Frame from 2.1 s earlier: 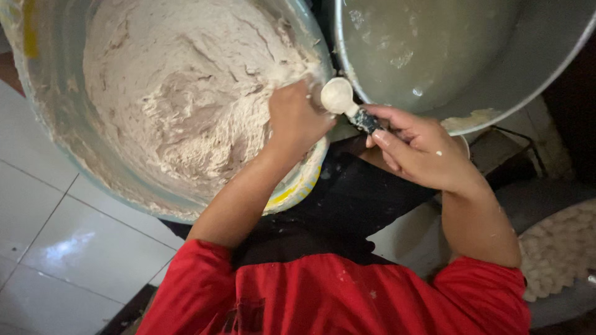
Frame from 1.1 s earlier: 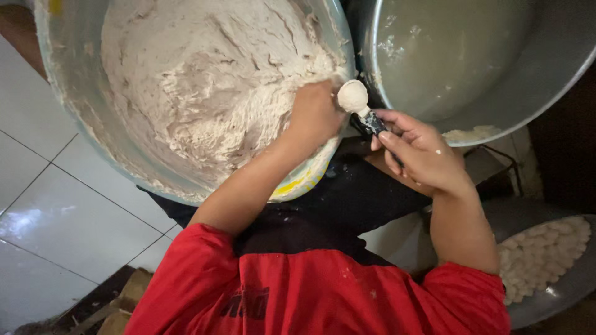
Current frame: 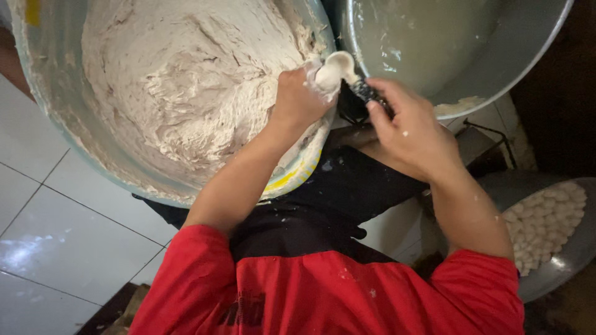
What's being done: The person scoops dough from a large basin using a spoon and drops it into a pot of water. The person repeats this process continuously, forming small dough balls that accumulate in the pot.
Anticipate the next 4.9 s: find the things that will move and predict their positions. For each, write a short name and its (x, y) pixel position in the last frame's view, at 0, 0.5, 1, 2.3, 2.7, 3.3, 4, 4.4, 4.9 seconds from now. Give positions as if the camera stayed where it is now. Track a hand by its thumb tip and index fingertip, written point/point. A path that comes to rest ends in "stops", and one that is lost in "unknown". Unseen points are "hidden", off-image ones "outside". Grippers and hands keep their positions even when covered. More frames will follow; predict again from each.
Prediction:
small spoon with black handle: (355, 81) (402, 56) (350, 93) (379, 76) (398, 67) (367, 102) (457, 18) (379, 84) (406, 63)
left hand: (340, 84)/(329, 73) (338, 73)/(319, 74) (343, 88)/(332, 81) (340, 89)/(311, 91) (336, 83)/(321, 89) (323, 116)/(310, 102) (323, 61)/(305, 40) (349, 84)/(336, 62) (350, 80)/(329, 71)
right hand: (374, 107)/(374, 81) (412, 76)/(415, 51) (363, 116)/(363, 88) (388, 109)/(386, 78) (406, 99)/(408, 76) (384, 124)/(373, 103) (458, 47)/(465, 23) (394, 113)/(393, 81) (416, 97)/(418, 61)

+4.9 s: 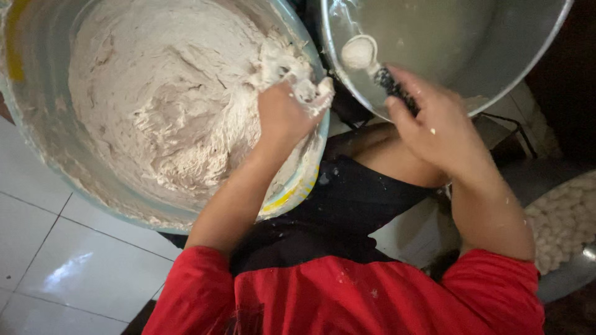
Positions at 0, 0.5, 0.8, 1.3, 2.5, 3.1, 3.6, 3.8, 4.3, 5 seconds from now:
small spoon with black handle: (378, 73) (344, 102) (356, 94) (370, 87) (338, 109) (383, 34) (353, 82) (332, 102) (368, 54) (344, 96)
left hand: (329, 94)/(309, 87) (331, 101)/(320, 89) (327, 94)/(308, 83) (328, 96)/(314, 89) (328, 106)/(314, 98) (316, 97)/(291, 77) (322, 88)/(306, 80) (325, 96)/(316, 90) (319, 100)/(301, 99) (321, 104)/(301, 97)
right hand: (393, 104)/(391, 69) (363, 127)/(356, 94) (376, 122)/(365, 88) (385, 116)/(382, 83) (355, 135)/(352, 101) (389, 59)/(392, 26) (379, 107)/(369, 87) (356, 124)/(348, 97) (384, 76)/(377, 45) (367, 120)/(353, 94)

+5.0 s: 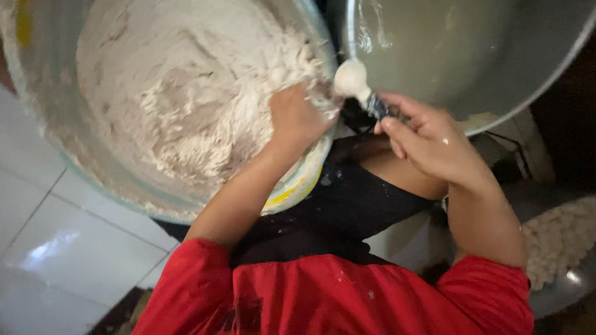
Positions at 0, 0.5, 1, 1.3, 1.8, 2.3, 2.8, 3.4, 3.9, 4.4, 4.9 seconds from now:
small spoon with black handle: (367, 98) (391, 87) (368, 101) (416, 65) (333, 104) (403, 85) (352, 93) (408, 101) (469, 110) (527, 316) (497, 334)
wooden-handled ladle: hidden hidden hidden hidden hidden hidden hidden hidden hidden outside (490, 333)
left hand: (340, 103)/(320, 95) (338, 101)/(322, 90) (336, 105)/(316, 97) (348, 126)/(329, 118) (327, 99)/(322, 84) (306, 79)/(283, 63) (326, 97)/(314, 94) (293, 96)/(295, 64) (271, 73)/(259, 26) (240, 47)/(215, 10) (245, 51)/(222, 15)
right hand: (389, 124)/(376, 96) (406, 116)/(401, 86) (388, 128)/(374, 100) (425, 91)/(430, 65) (353, 130)/(345, 99) (409, 110)/(417, 84) (365, 123)/(366, 96) (344, 146)/(329, 118) (458, 137)/(481, 113) (540, 307)/(551, 296) (513, 314)/(508, 310)

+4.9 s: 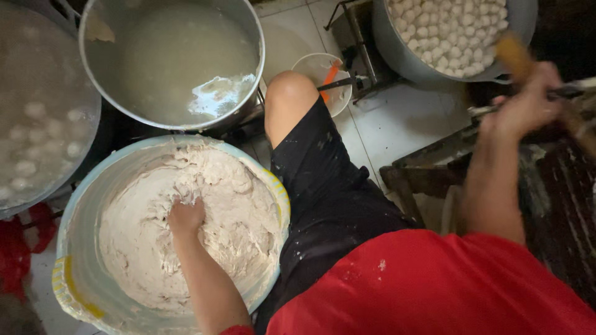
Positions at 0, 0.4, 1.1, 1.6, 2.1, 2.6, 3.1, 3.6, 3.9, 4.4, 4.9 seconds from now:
small spoon with black handle: (570, 90) (506, 58) (470, 66) (478, 51) (494, 78) (465, 31) (362, 42) (270, 52) (218, 58) (198, 149) (209, 178)
wooden-handled ladle: (554, 102) (523, 44) (455, 52) (489, 48) (472, 64) (465, 27) hidden hidden hidden hidden (368, 105)
left hand: (200, 197)/(176, 200) (199, 198)/(175, 201) (197, 194)/(178, 200) (198, 194)/(177, 198) (201, 194)/(178, 196) (199, 195)/(174, 194) (107, 243)/(101, 238) (225, 174)/(205, 178) (203, 198)/(195, 209) (211, 175)/(205, 179) (220, 175)/(206, 175)
right hand: (547, 64)/(549, 63) (463, 62)/(521, 43) (426, 79)/(427, 79) (458, 76)/(493, 45) (451, 86)/(447, 87) (436, 62)/(451, 43) (471, 44)/(473, 50) unknown

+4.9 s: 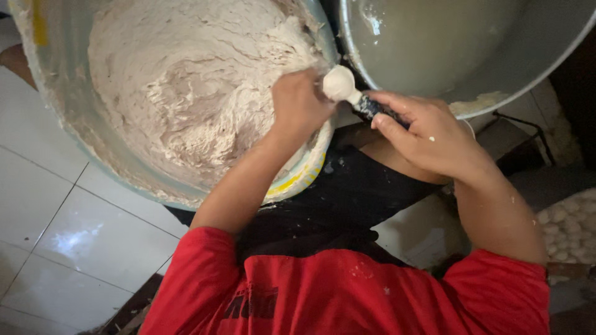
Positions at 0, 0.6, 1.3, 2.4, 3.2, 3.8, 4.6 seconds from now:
small spoon with black handle: (359, 100) (401, 73) (409, 68) (418, 66) (403, 64) (358, 91) (402, 59)
left hand: (334, 92)/(328, 75) (334, 95)/(321, 88) (336, 95)/(319, 93) (339, 96)/(325, 89) (302, 62)/(282, 52) (333, 90)/(321, 87) (332, 92)/(318, 87)
right hand: (379, 121)/(368, 97) (414, 97)/(410, 72) (423, 85)/(425, 63) (421, 96)/(422, 69) (407, 80)/(406, 59) (374, 113)/(367, 89) (408, 87)/(408, 66)

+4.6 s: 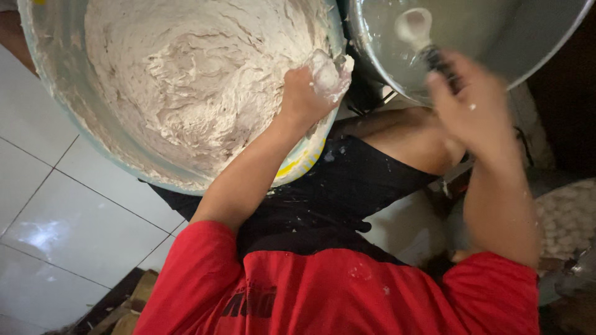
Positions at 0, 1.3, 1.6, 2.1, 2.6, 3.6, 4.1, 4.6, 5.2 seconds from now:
small spoon with black handle: (426, 50) (349, 86) (386, 57) (389, 45) (437, 35) (443, 25) (429, 28) (358, 85) (414, 50)
left hand: (346, 79)/(332, 72) (333, 82)/(327, 69) (269, 16)/(238, 2) (285, 72)/(270, 66) (320, 64)/(309, 65) (321, 63)/(303, 57) (335, 61)/(326, 58) (335, 73)/(325, 65) (338, 65)/(327, 66)
right hand: (429, 81)/(431, 59) (366, 110)/(355, 86) (390, 79)/(379, 52) (387, 74)/(391, 39) (434, 64)/(445, 42) (449, 55)/(443, 31) (429, 56)/(431, 30) (380, 104)/(370, 80) (419, 74)/(420, 51)

